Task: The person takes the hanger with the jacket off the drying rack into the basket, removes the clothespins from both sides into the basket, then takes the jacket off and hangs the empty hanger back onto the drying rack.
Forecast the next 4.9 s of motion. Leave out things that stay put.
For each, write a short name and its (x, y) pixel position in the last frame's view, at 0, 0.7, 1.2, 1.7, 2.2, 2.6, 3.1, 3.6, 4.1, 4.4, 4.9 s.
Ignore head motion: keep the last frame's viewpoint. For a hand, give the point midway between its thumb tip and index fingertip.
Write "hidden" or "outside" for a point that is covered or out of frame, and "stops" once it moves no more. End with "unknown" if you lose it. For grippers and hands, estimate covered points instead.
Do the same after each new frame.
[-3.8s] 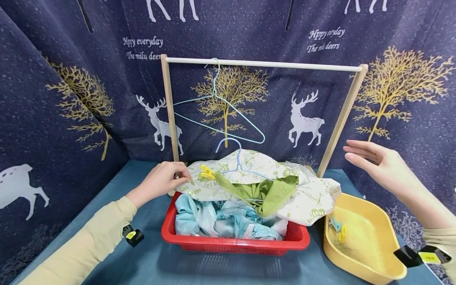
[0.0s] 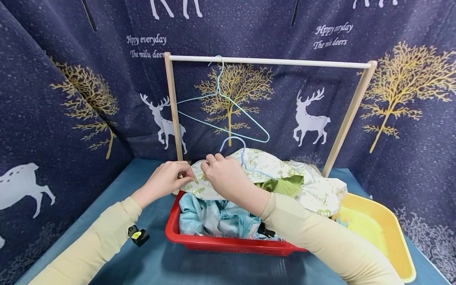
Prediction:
yellow clothespin: hidden hidden hidden (231, 166) (246, 170) (264, 170) (289, 173) (327, 180) (349, 194) (359, 203) (366, 215)
white and green printed jacket: (272, 182) (273, 180) (278, 176) (259, 194) (262, 189) (264, 187) stops
right hand: (205, 169) (205, 172) (211, 168) (231, 166) (248, 168) (265, 169) (293, 170) (334, 175) (359, 188) (367, 198) (373, 209)

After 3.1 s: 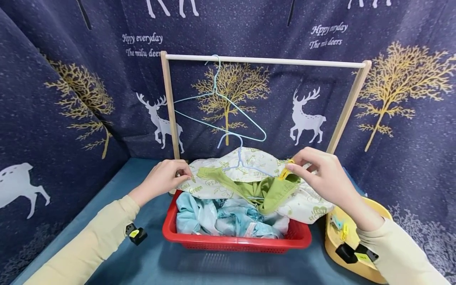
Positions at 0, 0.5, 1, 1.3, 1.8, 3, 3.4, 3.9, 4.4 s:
yellow clothespin: (286, 171) (323, 178) (344, 192) (354, 201) (361, 212) (335, 238) stops
right hand: (290, 169) (330, 173) (354, 186) (362, 195) (367, 207) (364, 198) (361, 192) (339, 172) (298, 167)

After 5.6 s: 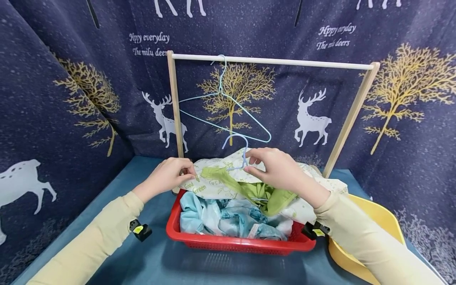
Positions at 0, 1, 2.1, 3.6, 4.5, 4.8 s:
lavender-blue wire hanger: (244, 166) (246, 167) (261, 169) (277, 171) (275, 161) (271, 149)
left hand: (193, 178) (193, 176) (188, 182) (187, 189) stops
right hand: (244, 164) (248, 168) (264, 170) (293, 168) (292, 157) (291, 142)

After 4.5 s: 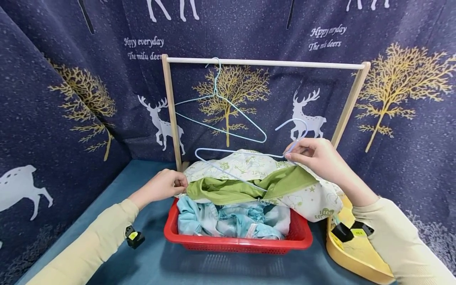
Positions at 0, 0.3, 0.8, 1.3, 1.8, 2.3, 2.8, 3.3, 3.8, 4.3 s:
lavender-blue wire hanger: (271, 161) (267, 149) (268, 128) (268, 109) (270, 82) (289, 64) (299, 70) (303, 75) (302, 79) (301, 87)
right hand: (287, 156) (285, 142) (289, 123) (290, 101) (294, 69) (309, 50) (313, 49) (314, 54) (310, 54) (311, 59)

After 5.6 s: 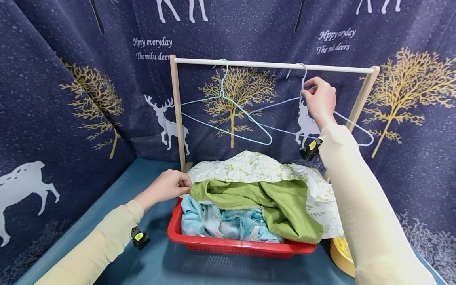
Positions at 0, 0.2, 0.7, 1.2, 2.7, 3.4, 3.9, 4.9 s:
right hand: (305, 86) (306, 88) (308, 90) (305, 94) (307, 153) (314, 171) (324, 182) (332, 194)

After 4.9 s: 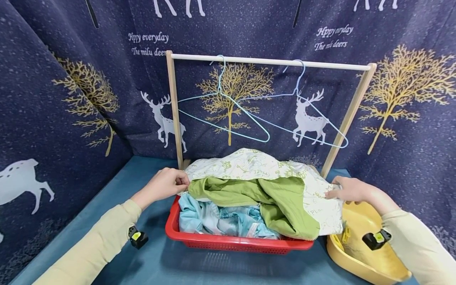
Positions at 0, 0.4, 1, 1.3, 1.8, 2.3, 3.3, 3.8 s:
white and green printed jacket: (266, 188) (267, 187) (266, 187) (266, 188) (262, 186) (246, 176) (247, 190) (246, 190)
right hand: (329, 191) (332, 188) (314, 167) (296, 157) (262, 140) (243, 112) (243, 193) (258, 210)

